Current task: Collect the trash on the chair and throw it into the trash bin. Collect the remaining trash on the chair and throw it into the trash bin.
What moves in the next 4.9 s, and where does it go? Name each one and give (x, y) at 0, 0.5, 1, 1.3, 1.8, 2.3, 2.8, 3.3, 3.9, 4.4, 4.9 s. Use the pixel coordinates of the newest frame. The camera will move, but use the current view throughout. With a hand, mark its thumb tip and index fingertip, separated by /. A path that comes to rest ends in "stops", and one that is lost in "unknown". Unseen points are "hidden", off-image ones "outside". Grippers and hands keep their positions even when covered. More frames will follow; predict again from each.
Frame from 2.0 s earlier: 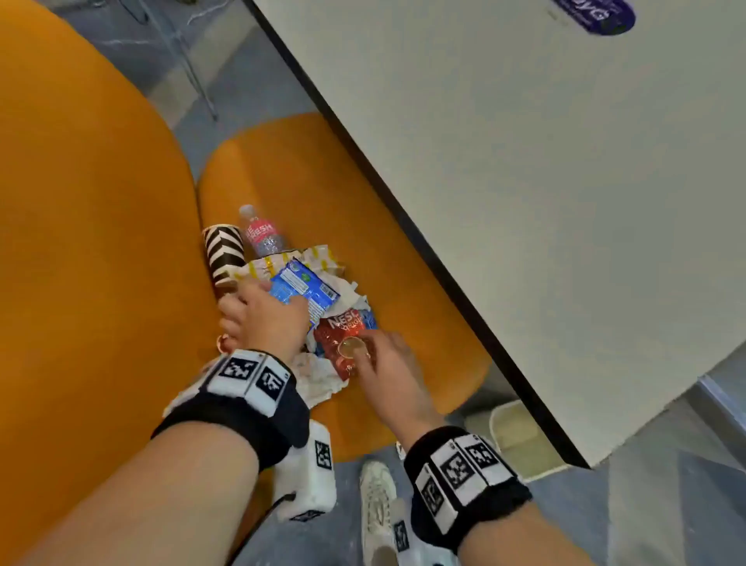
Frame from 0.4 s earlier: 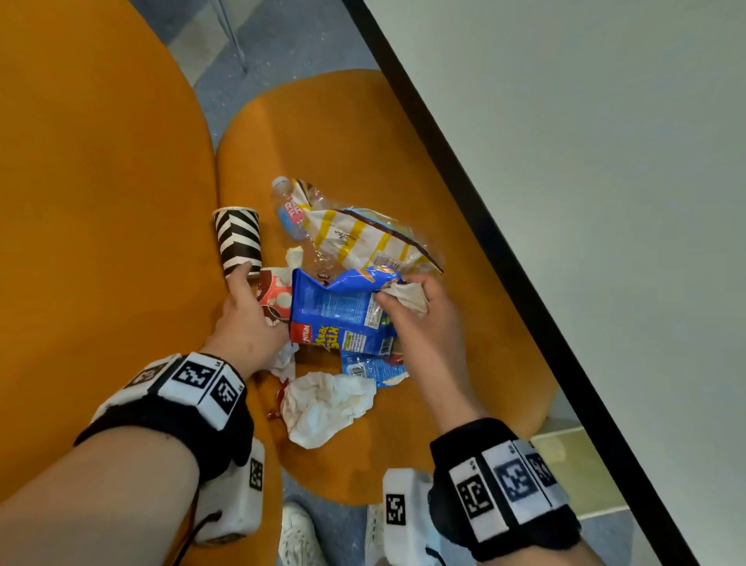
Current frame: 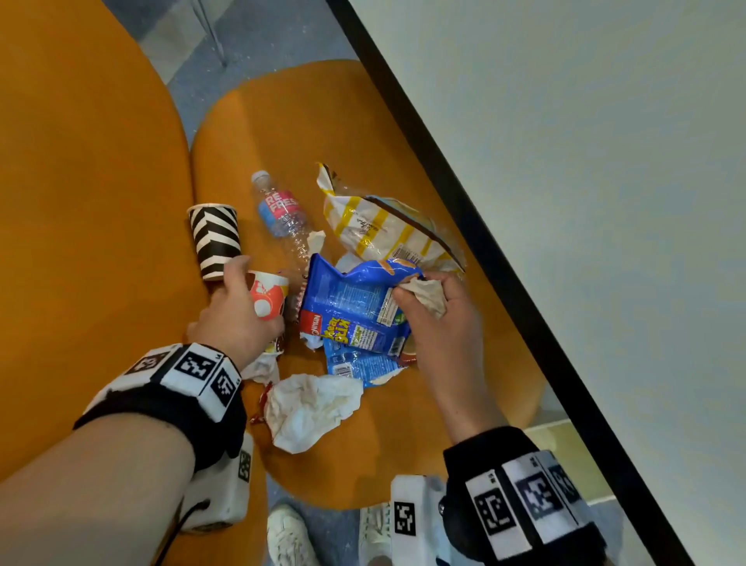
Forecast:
bunch of blue, yellow-striped and red snack wrappers: (367, 274) (333, 353) (546, 531) (721, 554) (605, 455) (554, 463) (552, 450) (544, 453) (564, 452) stops
red and white paper cup: (267, 301) (396, 381) (545, 474) (647, 537) (603, 492) hidden hidden hidden hidden hidden hidden
crumpled printed paper and small blue wrapper: (361, 364) (361, 364) (361, 364) (361, 364) (361, 364) (361, 364) (361, 364) (361, 364) (361, 364) (361, 364) (347, 320)
left hand: (284, 319)/(248, 259) (249, 339)/(228, 334) (459, 500)/(474, 531) (674, 538)/(629, 506) (615, 472)/(593, 466) (559, 492)/(547, 496) (592, 491)/(570, 461) (582, 492)/(566, 464) (540, 454)/(554, 481) (298, 392)/(297, 396) (323, 314)/(273, 294)
right hand: (397, 283)/(409, 283) (394, 401)/(403, 412) outside outside (660, 511)/(656, 493) (613, 495)/(602, 473) (599, 490)/(585, 452) (615, 480)/(609, 447) (587, 483)/(568, 467) (361, 440)/(361, 405) (358, 343)/(380, 298)

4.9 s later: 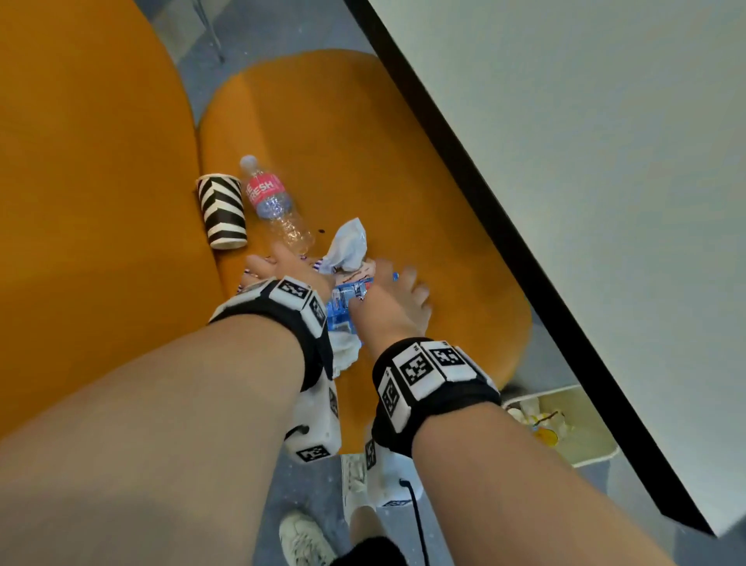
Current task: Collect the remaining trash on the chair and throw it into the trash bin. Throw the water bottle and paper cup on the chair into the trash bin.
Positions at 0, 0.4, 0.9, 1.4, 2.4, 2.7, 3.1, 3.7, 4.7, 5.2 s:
crumpled white tissue with candy wrappers: (343, 350) (343, 350) (343, 350) (321, 339) (334, 329) (431, 359) (632, 438) (552, 446) (535, 421) (535, 421)
crumpled printed paper and small blue wrapper: (347, 278) (334, 272) (334, 279) (340, 277) (373, 291) (456, 315) (621, 380) (558, 418) (558, 412) (558, 412)
left hand: (325, 275)/(278, 258) (323, 282)/(266, 252) (287, 284)/(276, 269) (338, 335)/(296, 284) (309, 303)/(305, 283) (425, 325)/(408, 287) (658, 418)/(615, 384) (572, 432)/(556, 415) (451, 383)/(431, 377) (291, 288)/(258, 262)
right hand: (357, 301)/(378, 262) (352, 290)/(331, 228) (359, 286)/(341, 263) (357, 276)/(358, 242) (398, 299)/(389, 277) (485, 351)/(486, 327) (671, 430)/(668, 410) (590, 444)/(586, 423) (486, 402)/(468, 393) (333, 327)/(332, 299)

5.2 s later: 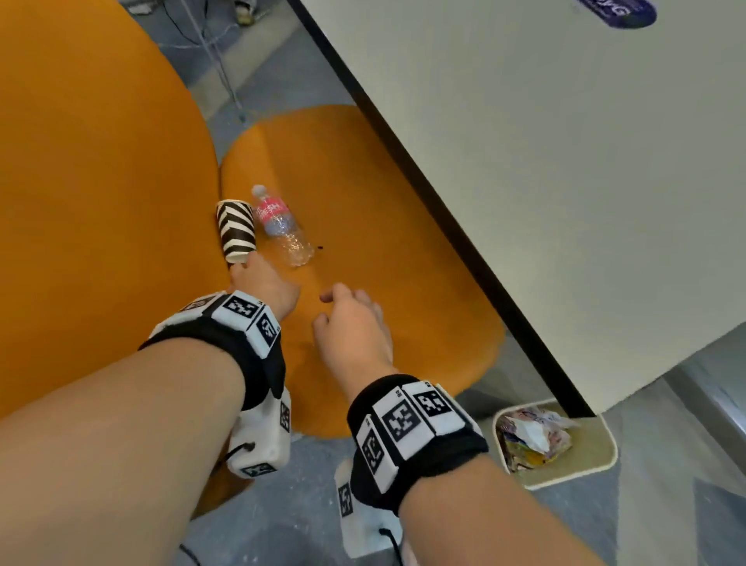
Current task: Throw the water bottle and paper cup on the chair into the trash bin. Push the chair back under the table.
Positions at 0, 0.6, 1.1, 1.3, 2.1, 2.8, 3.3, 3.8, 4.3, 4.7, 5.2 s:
black and white striped paper cup: (237, 230) (238, 215) (258, 232) (287, 229) (595, 422) (543, 422) (535, 426) (525, 426) stops
clear water bottle with pink label: (281, 225) (278, 220) (297, 223) (346, 236) (624, 444) (557, 445) (552, 451) stops
left hand: (290, 283)/(264, 264) (251, 219)/(231, 194) (275, 239)/(245, 213) (307, 237)/(254, 194) (630, 451)/(602, 409) (548, 434)/(548, 420) (545, 446)/(545, 428) unknown
right hand: (323, 309)/(323, 289) (280, 235)/(299, 218) (286, 246)/(312, 211) (319, 263)/(360, 235) (629, 455)/(638, 450) (572, 451)/(572, 437) (573, 469)/(558, 453) unknown

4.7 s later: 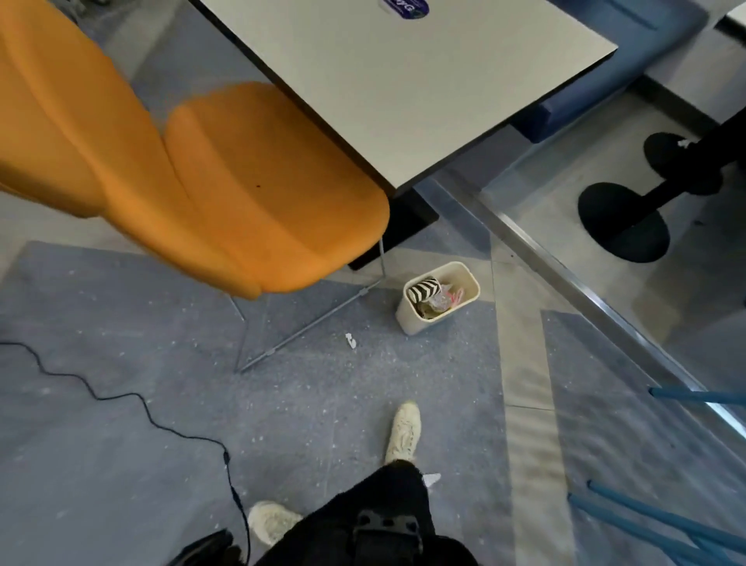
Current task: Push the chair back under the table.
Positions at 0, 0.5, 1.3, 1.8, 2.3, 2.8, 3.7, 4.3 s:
orange chair: (251, 198) (251, 198) (251, 198) (251, 198) (276, 162) (283, 171) (346, 152) (366, 164)

